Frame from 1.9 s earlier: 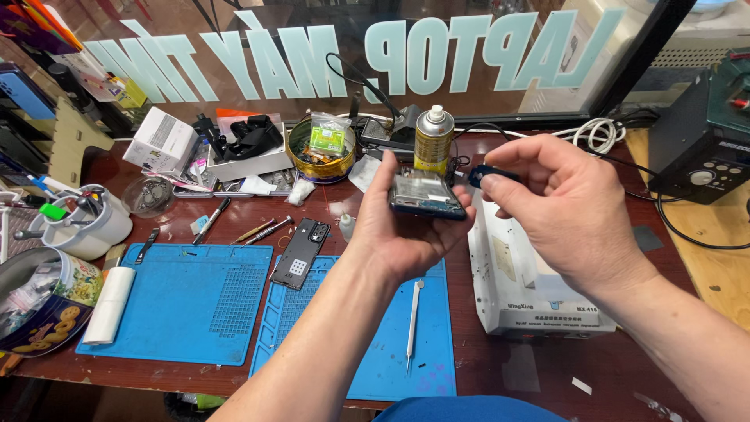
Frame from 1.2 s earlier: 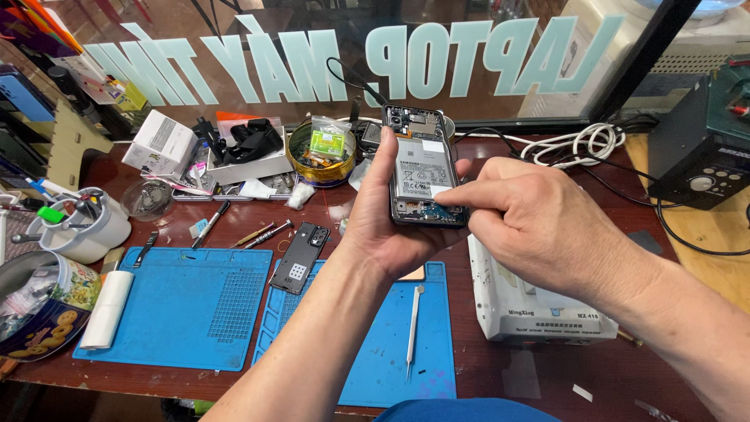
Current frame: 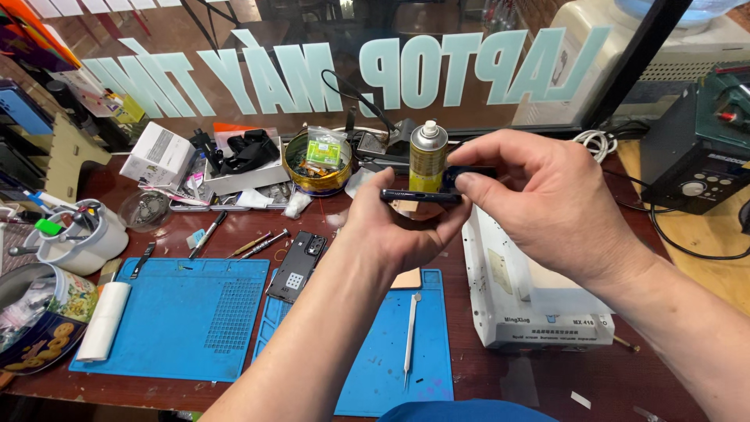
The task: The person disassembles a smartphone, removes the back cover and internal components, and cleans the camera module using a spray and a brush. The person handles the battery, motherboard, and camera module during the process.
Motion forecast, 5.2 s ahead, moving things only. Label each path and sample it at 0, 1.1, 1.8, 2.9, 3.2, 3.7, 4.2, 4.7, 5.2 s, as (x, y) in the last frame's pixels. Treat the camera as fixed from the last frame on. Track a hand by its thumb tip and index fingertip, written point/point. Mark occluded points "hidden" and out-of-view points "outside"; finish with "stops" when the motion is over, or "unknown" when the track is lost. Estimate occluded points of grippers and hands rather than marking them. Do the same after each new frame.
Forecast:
opened smartphone with exposed battery: (420, 196) (382, 244) (223, 263) (186, 229) (256, 199) (427, 165) (492, 185) (477, 183) (464, 182)
dark blue plastic pry pick: (466, 176) (439, 212) (272, 261) (250, 275) stops
light blue pry blade: (196, 238) (196, 238) (196, 238) (216, 189) (286, 156) (494, 111) (588, 145) (558, 146) (533, 145)
left hand: (393, 173)/(439, 181) (342, 219)/(402, 237) (194, 233)/(226, 254) (143, 210)/(190, 225) (228, 171)/(262, 180) (393, 145)/(449, 143) (459, 166)/(516, 158) (452, 163)/(500, 156) (436, 157)/(484, 148)
right hand: (463, 183)/(451, 161) (444, 217)/(443, 200) (280, 259)/(282, 258) (205, 198)/(210, 192) (274, 168)/(278, 164) (485, 130)/(486, 103) (578, 162)/(570, 134) (551, 164)/(543, 138) (531, 163)/(522, 138)

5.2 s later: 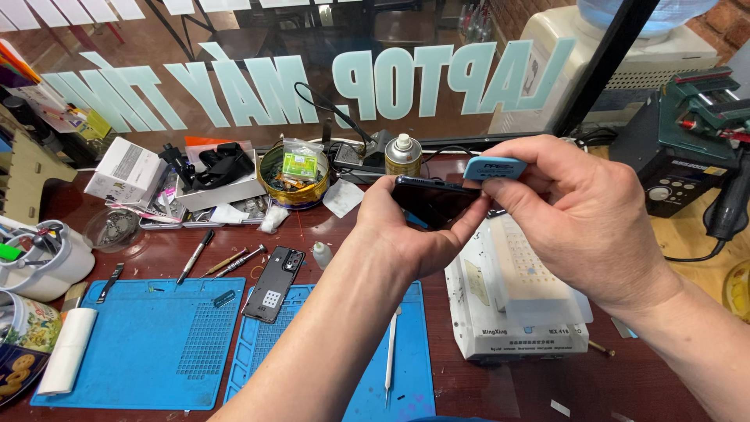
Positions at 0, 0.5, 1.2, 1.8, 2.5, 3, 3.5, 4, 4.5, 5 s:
opened smartphone with exposed battery: (434, 199) (429, 197) (429, 208) (438, 208) (372, 219) (261, 250) (224, 250) (226, 222) (222, 223) (209, 262)
light blue pry blade: (493, 170) (493, 170) (489, 188) (483, 181) (443, 203) (394, 268) (339, 206) (324, 217) (306, 229) (306, 229)
small SIM tray: hidden hidden hidden hidden hidden hidden hidden hidden (269, 251) (300, 269)
small blue charging board with wire: hidden hidden hidden hidden hidden (294, 269) (257, 269) (260, 235) (258, 240) (244, 267)
left hand: (405, 175)/(452, 166) (400, 175)/(454, 177) (403, 187)/(455, 188) (412, 180)/(459, 186) (359, 191)/(391, 200) (263, 233)/(284, 233) (222, 235)/(241, 235) (229, 203)/(244, 203) (227, 203)/(242, 204) (208, 237)/(230, 241)
right hand: (493, 187)/(484, 162) (492, 186)/(479, 160) (485, 204)/(474, 181) (480, 197)/(468, 190) (440, 214)/(438, 194) (392, 271)/(394, 264) (336, 203)/(340, 197) (272, 232)/(272, 239) (274, 241)/(278, 246) (314, 282)/(318, 282)

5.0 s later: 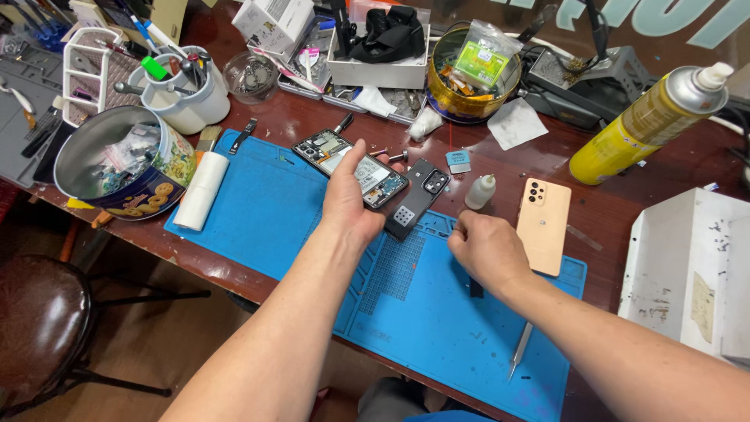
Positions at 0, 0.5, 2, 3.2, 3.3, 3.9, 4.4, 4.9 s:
opened smartphone with exposed battery: (352, 168) (365, 177) outside (718, 217) (710, 219) outside outside outside
small SIM tray: (451, 216) (465, 240) stops
small blue charging board with wire: (387, 188) (394, 197) outside outside outside outside outside outside
left hand: (361, 140)/(378, 150) (363, 147)/(391, 161) outside (675, 165)/outside (668, 158)/outside outside outside outside
right hand: (455, 232)/(458, 232) (497, 229)/(493, 226) outside outside outside outside outside outside

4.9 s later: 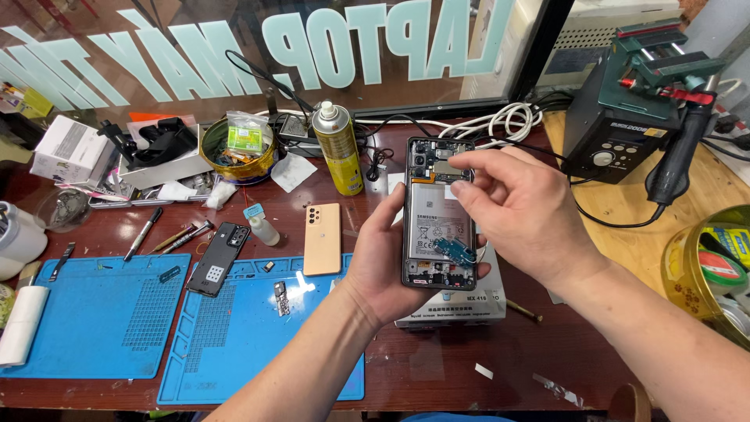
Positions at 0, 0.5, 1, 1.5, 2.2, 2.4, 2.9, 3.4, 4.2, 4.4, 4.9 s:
opened smartphone with exposed battery: (441, 213) (446, 219) (457, 247) (416, 217) (461, 230) (461, 231) (444, 239) stops
small blue charging board with wire: (455, 251) (460, 260) (458, 273) hidden hidden hidden (422, 255) stops
orange and black flex cable: (435, 171) (435, 171) (435, 171) (436, 173) (436, 176) (434, 177) (444, 148) (442, 159) (427, 164) (423, 138) (418, 168)
left hand: (397, 183)/(462, 191) (405, 187)/(468, 198) (434, 221)/(441, 226) (443, 236)/(383, 194) (463, 266)/(449, 191) (464, 269)/(449, 196) (426, 159)/(407, 175) (424, 165)/(421, 160) (410, 161)/(402, 159) (395, 120)/(400, 130) (403, 150)/(404, 155)
right hand: (457, 191)/(453, 165) (456, 192)/(454, 171) (483, 203)/(473, 202) (501, 192)/(497, 196) (461, 168)/(463, 148) (454, 173)/(463, 161) (472, 148)/(478, 140) (498, 128)/(480, 126) (447, 157)/(443, 150) (454, 132)/(449, 130) (452, 171)/(445, 168)

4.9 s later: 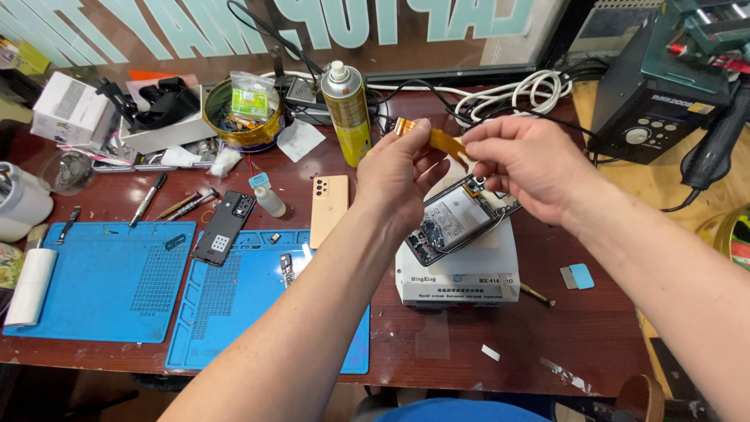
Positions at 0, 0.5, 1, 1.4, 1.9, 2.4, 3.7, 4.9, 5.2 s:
opened smartphone with exposed battery: (459, 219) (459, 219) (459, 219) (459, 219) (459, 219) (459, 219) (471, 214) (481, 205) (469, 214)
small blue charging board with wire: (432, 234) (432, 234) (432, 234) (432, 234) (432, 234) (432, 234) (469, 258) (487, 273) (464, 266)
orange and black flex cable: (438, 138) (424, 162) (398, 198) (390, 208) (247, 251) (252, 271) stops
left hand: (422, 120)/(423, 126) (406, 134)/(416, 141) (391, 170)/(396, 165) (388, 196)/(385, 180) (243, 241)/(238, 240) (246, 267)/(243, 260) (459, 189)/(480, 193) (430, 139)/(531, 176) (480, 178)/(485, 186)
right hand: (474, 146)/(467, 142) (443, 173)/(435, 175) (469, 187)/(465, 170) (456, 181)/(453, 167) (415, 182)/(411, 172) (438, 182)/(436, 171) (529, 125)/(512, 132) (537, 121)/(520, 106) (520, 144)/(514, 134)

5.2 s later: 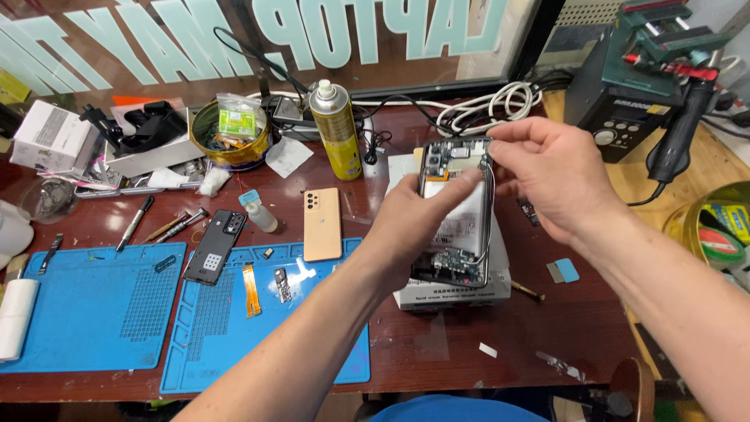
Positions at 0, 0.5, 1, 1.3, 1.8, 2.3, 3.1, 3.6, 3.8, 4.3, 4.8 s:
opened smartphone with exposed battery: (455, 213) (420, 199) (419, 224) (422, 218) (425, 218) (426, 217) (426, 217) (435, 217) (442, 216) stops
small blue charging board with wire: (456, 261) (423, 228) (415, 260) hidden hidden hidden hidden hidden hidden hidden hidden
brass precision screwdriver: (526, 292) (519, 276) (530, 153) (471, 147) (438, 158) (436, 160) hidden hidden hidden hidden hidden
left hand: (463, 177)/(467, 185) (419, 182)/(424, 183) (435, 218)/(395, 189) (454, 234)/(396, 200) (451, 238)/(403, 202) (451, 238)/(402, 205) (453, 235)/(403, 205) (456, 239)/(412, 203) (464, 244)/(422, 201) (467, 234)/(416, 201) (453, 214)/(423, 195)
right hand: (495, 142)/(488, 134) (513, 283)/(524, 270) (528, 159)/(530, 152) (467, 142)/(464, 143) (436, 153)/(438, 131) (436, 157)/(437, 135) (407, 166)/(400, 152) (430, 155)/(420, 148) (439, 157)/(436, 151) (443, 169)/(441, 153) (446, 163)/(431, 154)

